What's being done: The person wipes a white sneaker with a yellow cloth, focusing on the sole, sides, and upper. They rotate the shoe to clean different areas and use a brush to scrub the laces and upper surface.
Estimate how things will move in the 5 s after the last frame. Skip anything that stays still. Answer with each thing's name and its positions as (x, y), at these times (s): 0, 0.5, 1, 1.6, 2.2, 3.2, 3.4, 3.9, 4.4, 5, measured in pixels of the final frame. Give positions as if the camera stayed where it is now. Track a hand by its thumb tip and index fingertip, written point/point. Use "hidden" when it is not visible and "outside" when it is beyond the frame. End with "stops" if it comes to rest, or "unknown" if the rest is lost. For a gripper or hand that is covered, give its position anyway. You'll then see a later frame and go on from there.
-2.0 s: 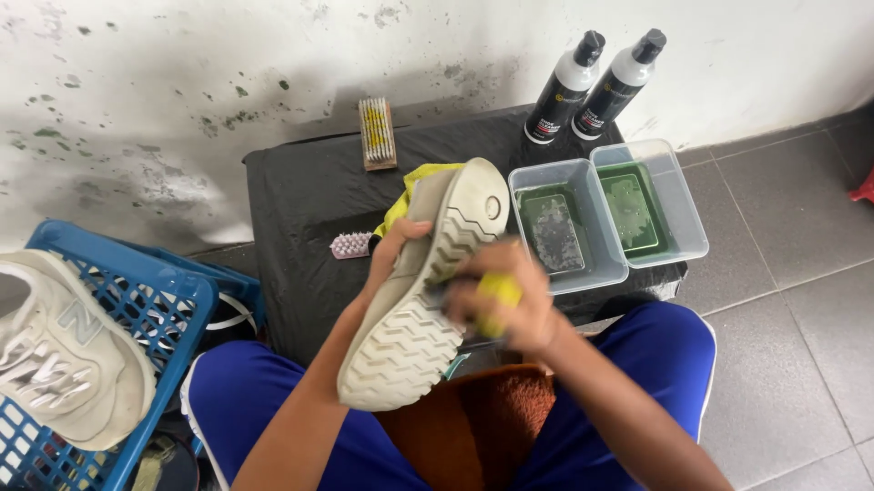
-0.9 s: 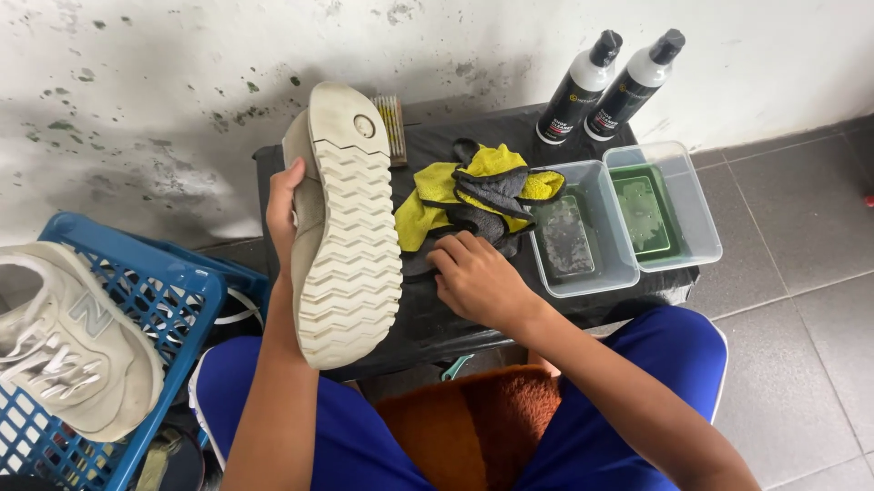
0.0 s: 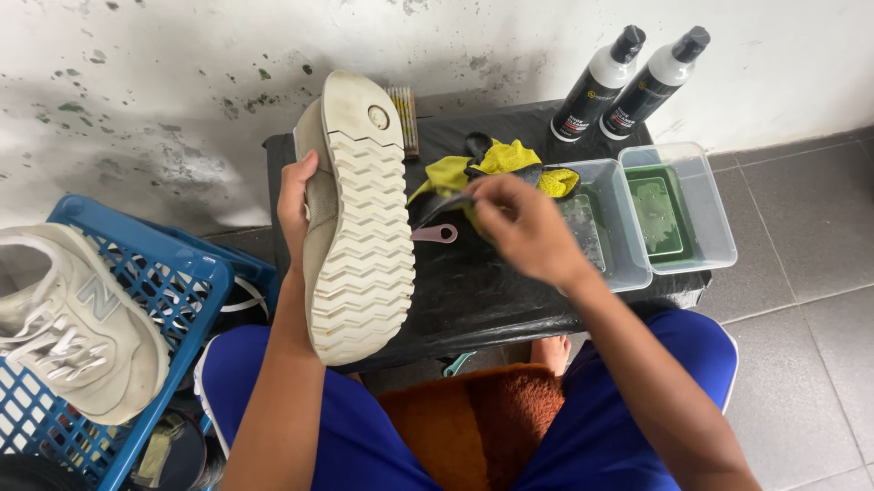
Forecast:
white sneaker: (355, 218) (385, 234) (457, 277) (456, 293) (446, 294) (447, 307) (451, 311) (459, 311) stops
yellow and gray cloth: (451, 195) (510, 205) (609, 183) (486, 208) (484, 233) (492, 234) (499, 219) (493, 230) (492, 233) (491, 248)
left hand: (307, 157)/(349, 153) (361, 179)/(424, 181) (497, 251)/(474, 216) (480, 255)/(465, 218) (465, 234)/(463, 227) (447, 198)/(453, 235) (453, 200)/(464, 234) (456, 202)/(474, 232) (458, 202)/(464, 232) (457, 197)/(478, 233)
right hand: (475, 212)/(473, 205) (586, 133)/(539, 116) (763, 120)/(668, 93) (480, 243)/(493, 197) (496, 263)/(477, 213) (496, 258)/(481, 209) (499, 262)/(485, 208) (506, 251)/(493, 201) (499, 254)/(492, 204) (493, 269)/(487, 219)

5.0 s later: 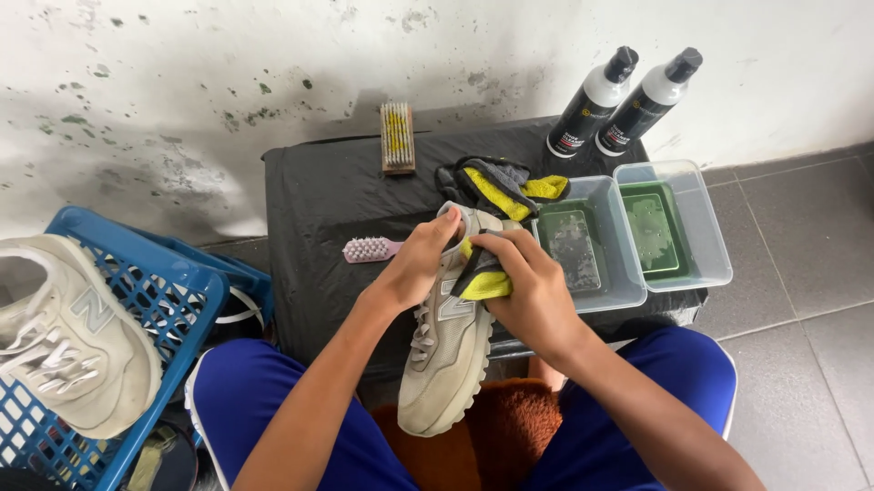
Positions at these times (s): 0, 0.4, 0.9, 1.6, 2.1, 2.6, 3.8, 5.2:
white sneaker: (453, 322) (466, 317) (471, 313) (469, 314) (473, 305) (475, 306) (471, 294) (464, 315)
yellow and gray cloth: (481, 274) (453, 328) (453, 345) (457, 353) (437, 429) (443, 450) (474, 359) (513, 233)
left hand: (452, 210)/(474, 246) (459, 210)/(481, 233) (461, 207)/(477, 256) (474, 213)/(472, 255) (498, 250)/(499, 249) (493, 244)/(491, 247) (486, 236)/(488, 232) (463, 195)/(486, 236)
right hand: (489, 282)/(482, 234) (474, 332)/(449, 279) (473, 343)/(439, 312) (480, 332)/(453, 305) (452, 396)/(428, 378) (453, 428)/(421, 413) (488, 349)/(453, 325) (509, 226)/(509, 195)

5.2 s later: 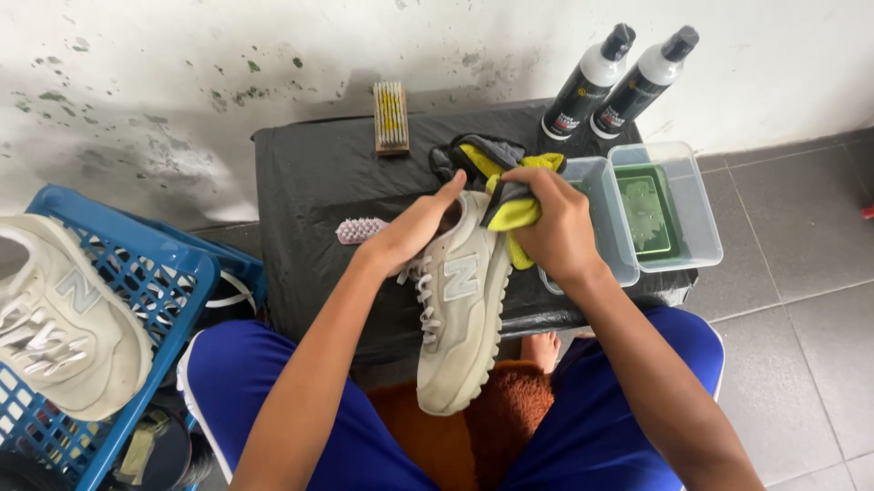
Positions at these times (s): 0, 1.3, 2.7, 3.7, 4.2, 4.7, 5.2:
white sneaker: (462, 297) (417, 243) (390, 217) (381, 218) stops
yellow and gray cloth: (512, 214) (526, 252) (479, 250) (477, 261) (467, 246) (486, 260) (492, 267)
left hand: (462, 176)/(484, 219) (389, 168)/(402, 172) (304, 136)/(391, 128) (309, 140)/(376, 142) (313, 139)/(373, 140) (305, 139)/(373, 142) (302, 141)/(370, 142)
right hand: (508, 208)/(509, 176) (542, 203)/(511, 194) (457, 254)/(472, 219) (451, 259)/(464, 227) (442, 244)/(456, 214) (461, 239)/(469, 218) (469, 243)/(477, 226)

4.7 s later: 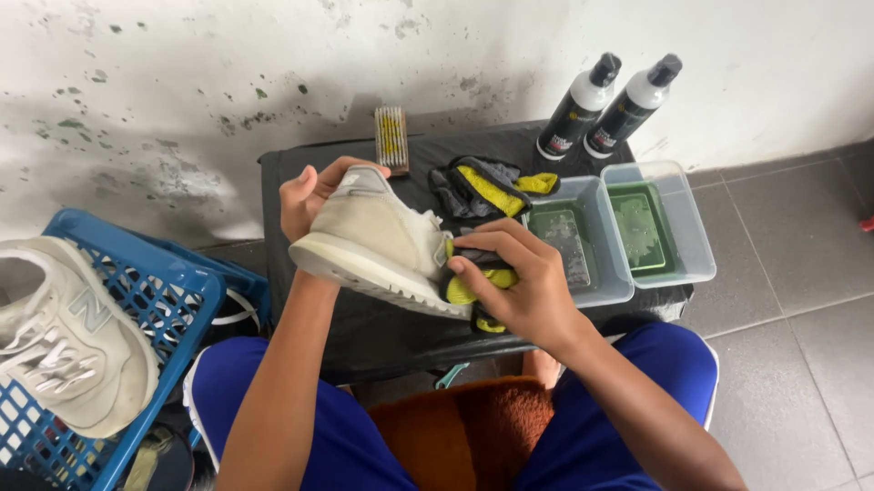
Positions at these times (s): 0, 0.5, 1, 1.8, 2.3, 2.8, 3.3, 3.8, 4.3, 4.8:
white sneaker: (376, 245) (376, 246) (382, 241) (379, 239) (384, 240) (384, 237) (383, 238) (381, 236) (393, 245) (420, 266)
yellow and gray cloth: (479, 282) (485, 290) (502, 273) (496, 262) (499, 244) (509, 256) (486, 252) (520, 265) (525, 256) (424, 222)
left hand: (305, 170)/(370, 170) (303, 172)/(367, 170) (296, 164)/(359, 161) (300, 162)/(360, 160) (305, 161)/(365, 159) (300, 158)/(360, 157) (307, 163)/(367, 160) (300, 158)/(358, 158) (309, 162)/(378, 169) (365, 172)/(408, 174)
right hand: (454, 263)/(461, 242) (463, 266)/(470, 249) (481, 255)/(489, 244) (478, 305)/(475, 228) (478, 280)/(490, 233) (492, 285)/(503, 246) (464, 282)/(486, 245) (498, 285)/(521, 255) (506, 290)/(527, 214) (422, 234)/(389, 195)

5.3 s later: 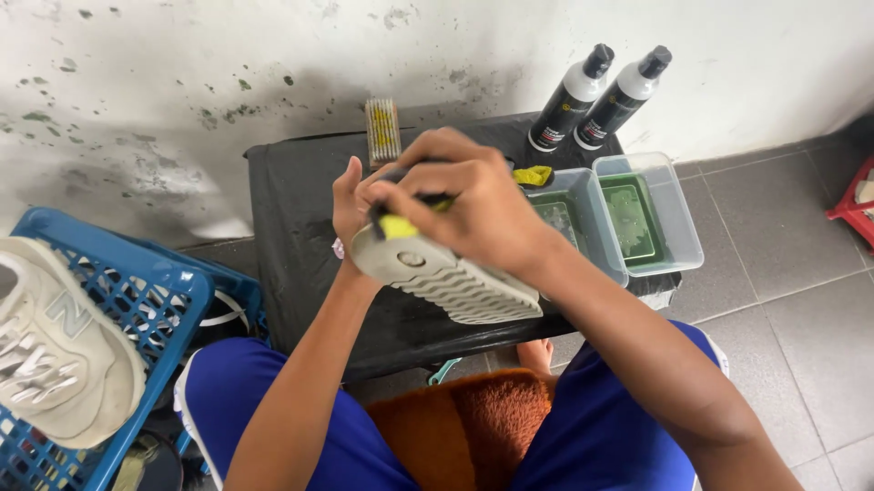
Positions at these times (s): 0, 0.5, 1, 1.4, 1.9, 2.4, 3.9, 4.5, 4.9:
white sneaker: (430, 266) (404, 260) (408, 250) (416, 246) (420, 264) (405, 250) (381, 267) (403, 250) (415, 244)
yellow and gray cloth: (406, 211) (418, 231) (460, 220) (484, 218) (398, 187) (446, 234) (493, 274) (571, 214) (517, 210)
left hand: (349, 162)/(390, 194) (336, 164)/(402, 173) (322, 163)/(392, 165) (323, 162)/(393, 164) (335, 171)/(385, 173) (320, 160)/(386, 165) (344, 216)/(323, 228) (306, 238)/(292, 259) (397, 291)/(357, 297)
right hand: (379, 202)/(385, 199) (389, 234)/(403, 219) (452, 269)/(440, 193) (470, 249)/(461, 211) (383, 201)/(394, 121) (447, 255)/(439, 218) (499, 278)/(483, 259) (565, 205)/(550, 181) (515, 208)/(503, 185)

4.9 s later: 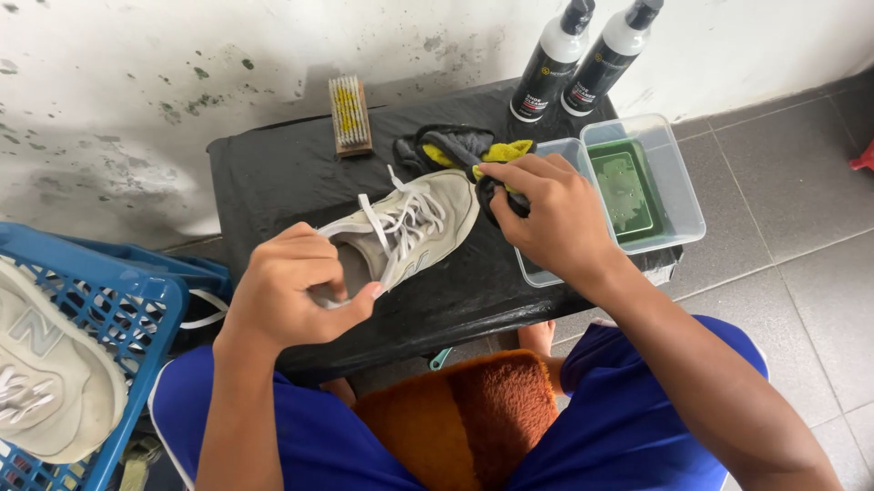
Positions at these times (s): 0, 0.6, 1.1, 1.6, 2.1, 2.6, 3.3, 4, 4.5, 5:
yellow and gray cloth: (498, 194) (460, 210) (469, 194) (473, 196) (474, 182) (463, 195) (426, 248) (390, 275) (428, 223) (465, 194)
left hand: (373, 289)/(330, 299) (386, 238)/(348, 257) (396, 239)/(368, 235) (381, 233)/(357, 228) (379, 231)/(357, 229) stops
right hand: (497, 192)/(482, 167) (462, 228)/(458, 195) (473, 197)/(471, 171) (475, 199)/(467, 176) (473, 184)/(465, 163) (458, 199)/(455, 173) (424, 251)/(420, 230) (392, 303)/(376, 275) (431, 243)/(412, 213) (449, 214)/(446, 193)

